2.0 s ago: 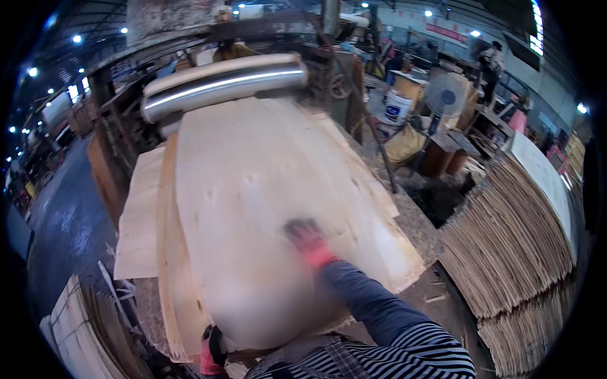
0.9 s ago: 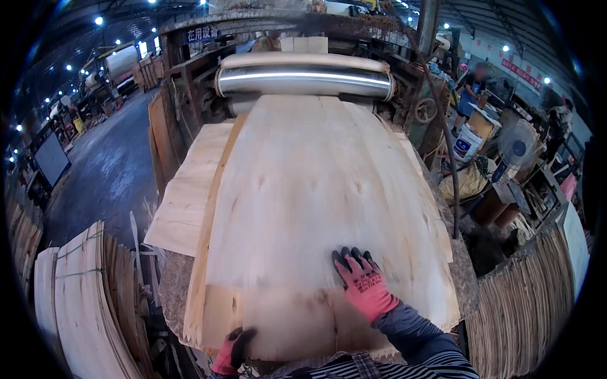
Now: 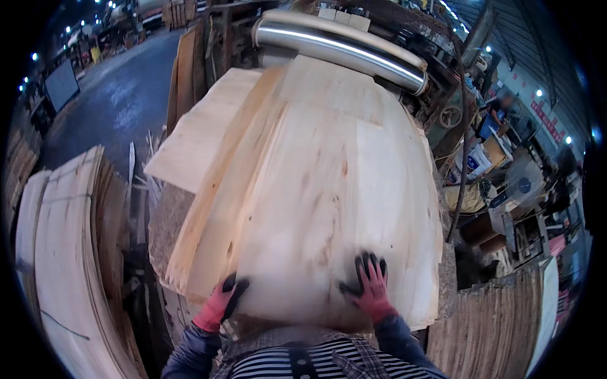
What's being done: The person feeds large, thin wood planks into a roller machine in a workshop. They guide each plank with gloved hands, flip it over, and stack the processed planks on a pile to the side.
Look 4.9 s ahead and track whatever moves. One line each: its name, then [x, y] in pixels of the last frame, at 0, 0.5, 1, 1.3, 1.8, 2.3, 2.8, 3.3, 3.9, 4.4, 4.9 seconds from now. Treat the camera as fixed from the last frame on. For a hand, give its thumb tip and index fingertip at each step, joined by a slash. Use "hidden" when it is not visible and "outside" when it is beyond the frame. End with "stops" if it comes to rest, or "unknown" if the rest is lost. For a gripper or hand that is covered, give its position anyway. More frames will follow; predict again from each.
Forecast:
pale wood veneer sheet: [327, 189] [300, 224] [318, 147] [333, 112] [315, 92] hidden hidden hidden hidden hidden hidden
pale wood veneer sheet: hidden hidden [297, 291] [297, 291] [314, 196] [321, 207] [339, 179] [354, 153] [348, 107] [335, 82] hidden
pale wood veneer sheet: hidden hidden hidden hidden hidden hidden [303, 296] [303, 296] [303, 296] [324, 201] [309, 245]
left hand: [243, 284]/[239, 272] [213, 322]/[220, 301] [184, 206]/[202, 204] [213, 253]/[221, 244] [249, 299]/[237, 269] [251, 269]/[254, 254] [250, 255]/[239, 230] [271, 227]/[261, 198] [263, 226]/[255, 190] [231, 285]/[213, 260] [221, 277]/[237, 252]
right hand: [345, 291]/[361, 259] [365, 365]/[388, 353] [350, 270]/[354, 243] [344, 181]/[347, 163] [368, 273]/[390, 251] [318, 300]/[340, 279] [347, 278]/[372, 259] [324, 248]/[346, 227] [344, 141]/[365, 131] [356, 271]/[380, 255] [345, 334]/[369, 315]

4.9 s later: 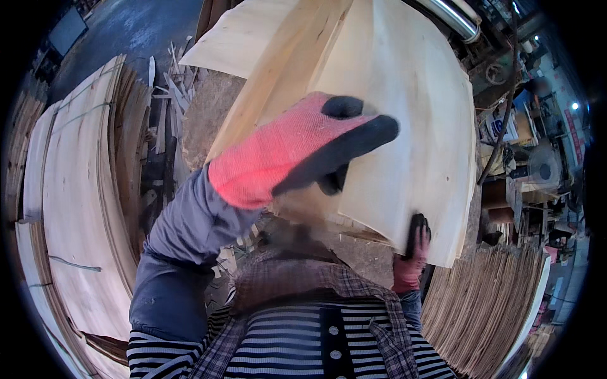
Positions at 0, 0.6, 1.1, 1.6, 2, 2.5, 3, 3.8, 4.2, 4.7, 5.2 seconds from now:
pale wood veneer sheet: [403, 123] [416, 33] outside outside hidden hidden hidden hidden hidden hidden hidden
pale wood veneer sheet: hidden [362, 173] [362, 173] [389, 105] [413, 108] [417, 48] [404, 10] hidden hidden hidden hidden
pale wood veneer sheet: hidden hidden hidden hidden hidden [369, 167] [369, 167] [393, 112] [452, 73] [434, 30] [477, 18]
pale wood veneer sheet: hidden hidden hidden hidden hidden hidden hidden hidden hidden [379, 141] [428, 118]
left hand: [330, 134]/[345, 109] [245, 86]/[271, 83] [306, 190]/[290, 151] [319, 148]/[307, 117] [348, 159]/[338, 123] [285, 137]/[290, 125] [302, 184]/[292, 148] [319, 119]/[322, 120] [270, 121]/[274, 99] [316, 189]/[304, 153] [326, 150]/[330, 142]
right hand: [393, 245]/[419, 225] [404, 152]/[413, 125] [391, 93]/[408, 75] [389, 232]/[414, 208] [398, 249]/[425, 226] [407, 144]/[411, 121] [394, 132]/[414, 111] [377, 243]/[406, 211] [414, 232]/[424, 199] [409, 88]/[417, 77] [392, 236]/[416, 211]

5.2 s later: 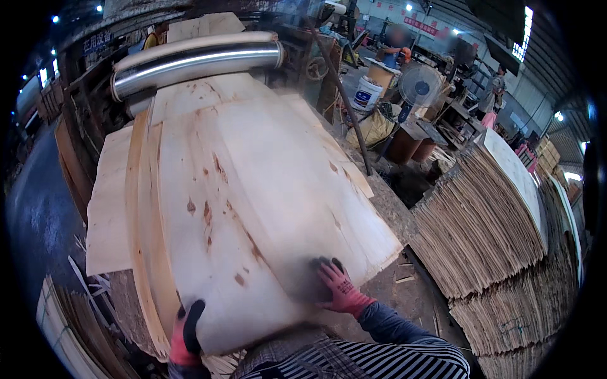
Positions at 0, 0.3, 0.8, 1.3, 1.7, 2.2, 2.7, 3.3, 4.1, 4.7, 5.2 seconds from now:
pale wood veneer sheet: [261, 199] [253, 221] [210, 198] [185, 140] [146, 146] [146, 146] hidden hidden hidden hidden hidden
pale wood veneer sheet: hidden hidden hidden [201, 235] [201, 235] [204, 250] [155, 187] [169, 114] [169, 114] hidden hidden
pale wood veneer sheet: hidden hidden hidden hidden hidden hidden [249, 311] [249, 311] [212, 252] [199, 131] [142, 160]
tan wood veneer sheet: hidden hidden hidden hidden hidden hidden hidden hidden hidden [244, 255] [226, 225]
left hand: [199, 305]/[202, 293] [187, 343]/[190, 333] [160, 343]/[167, 329] [132, 294]/[137, 282] [207, 331]/[178, 314] [238, 361]/[203, 327] [152, 312]/[143, 290] [202, 332]/[181, 315] [169, 378]/[149, 344] [172, 315]/[168, 301] [228, 334]/[200, 317]
right hand: [317, 303]/[318, 271] [333, 320]/[337, 297] [331, 324]/[323, 303] [241, 188]/[232, 170] [261, 234]/[260, 207] [338, 305]/[346, 277] [288, 269]/[272, 247] [235, 239]/[231, 212] [348, 342]/[340, 324] [231, 191]/[225, 173] [310, 264]/[318, 236]

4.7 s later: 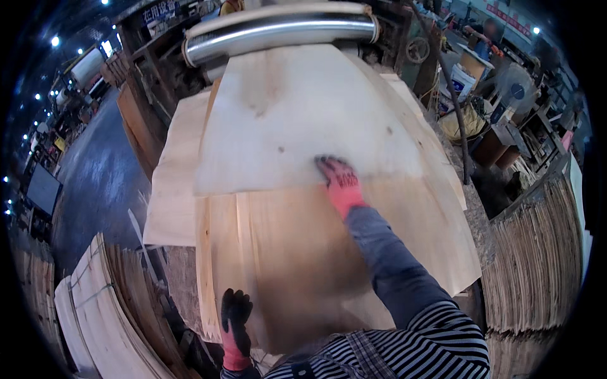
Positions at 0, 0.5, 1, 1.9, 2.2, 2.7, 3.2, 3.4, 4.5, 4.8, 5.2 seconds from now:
pale wood veneer sheet: [303, 118] [222, 163] [222, 163] hidden hidden hidden hidden hidden hidden hidden hidden
tan wood veneer sheet: [327, 256] [316, 223] [313, 241] [282, 155] [262, 108] [262, 108] hidden hidden hidden hidden hidden
pale wood veneer sheet: hidden hidden hidden [340, 282] [340, 282] [337, 237] [276, 240] [284, 178] [276, 72] hidden hidden
narrow wood veneer strip: hidden hidden hidden hidden hidden hidden hidden hidden [321, 265] [283, 244] [291, 140]
left hand: [234, 308]/[231, 291] [285, 330]/[262, 310] [294, 327]/[275, 303] [239, 302]/[245, 285] [299, 329]/[270, 305] [315, 344]/[316, 318] [225, 328]/[219, 311] [226, 316]/[235, 299] [318, 332]/[321, 321] [309, 316]/[312, 304] [266, 298]/[262, 284]
right hand: [326, 182]/[322, 161] [391, 275]/[408, 248] [386, 289]/[399, 267] [351, 232]/[341, 211] [323, 201]/[330, 170] [405, 335]/[422, 309] [375, 314]/[372, 291] [353, 263]/[348, 239] [329, 323]/[339, 292] [334, 345]/[326, 323] [325, 236]/[316, 236]

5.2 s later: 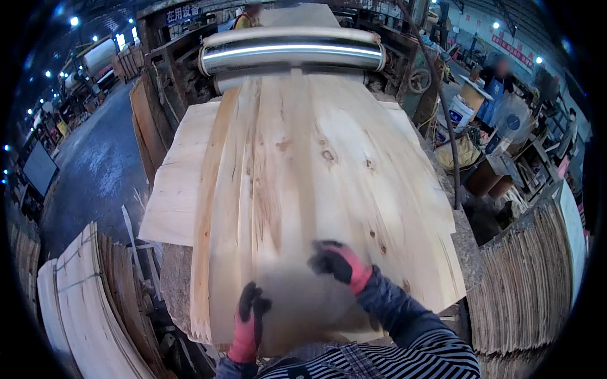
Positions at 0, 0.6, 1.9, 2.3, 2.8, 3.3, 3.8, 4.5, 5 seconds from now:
narrow wood veneer strip: [303, 152] [294, 91] hidden hidden hidden hidden hidden hidden hidden
knotty wood veneer sheet: [332, 189] [352, 212] [310, 158] [290, 140] hidden hidden hidden hidden hidden
knotty wood veneer sheet: hidden hidden [325, 290] [325, 290] [318, 248] [321, 265] [325, 256] [320, 151] [328, 127]
left hand: [261, 301]/[257, 287] [261, 326]/[242, 306] [201, 301]/[211, 289] [263, 339]/[249, 314] [273, 335]/[255, 314] [267, 316]/[262, 300] [261, 316]/[265, 305] [269, 316]/[273, 313] [263, 319]/[269, 314]
right hand: [323, 246]/[313, 246] [378, 275]/[399, 253] [319, 246]/[313, 224] [308, 213]/[318, 182] [362, 307]/[382, 285] [346, 348]/[358, 312] [409, 317]/[417, 294] [343, 241]/[341, 228] [321, 201]/[321, 184]

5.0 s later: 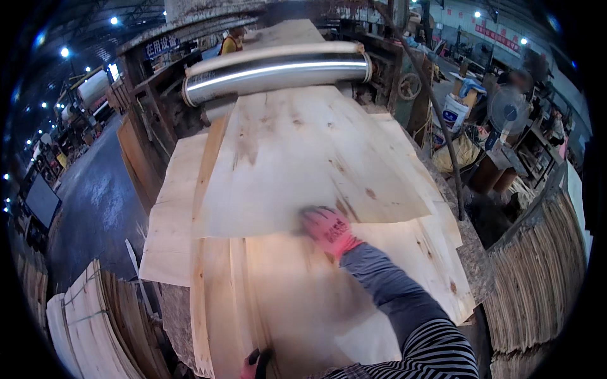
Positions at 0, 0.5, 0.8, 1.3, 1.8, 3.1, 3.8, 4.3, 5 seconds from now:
knotty wood veneer sheet: [303, 161] [249, 134] [249, 134] hidden hidden hidden hidden hidden hidden
knotty wood veneer sheet: [322, 289] [335, 249] [320, 273] [272, 227] [277, 153] hidden hidden hidden hidden
pale wood veneer sheet: hidden hidden hidden [316, 358] [316, 358] [267, 303] [254, 153] [254, 153] hidden
pale wood veneer sheet: hidden hidden hidden hidden hidden hidden [322, 274] [335, 259] [277, 228]
left hand: [263, 356]/[270, 351] [282, 352]/[284, 344] outside/[282, 377] [197, 338]/[203, 324] [272, 373]/[257, 358] [222, 358]/[222, 339] [288, 375]/[262, 354] outside/[304, 372] [188, 344]/[195, 333]
right hand: [306, 239]/[304, 222] [377, 362]/[384, 329] [405, 366]/[417, 347] [336, 332]/[326, 309] [289, 228]/[293, 204] [380, 375]/[379, 357] [301, 263]/[304, 234] [388, 369]/[400, 347] [328, 345]/[319, 324]

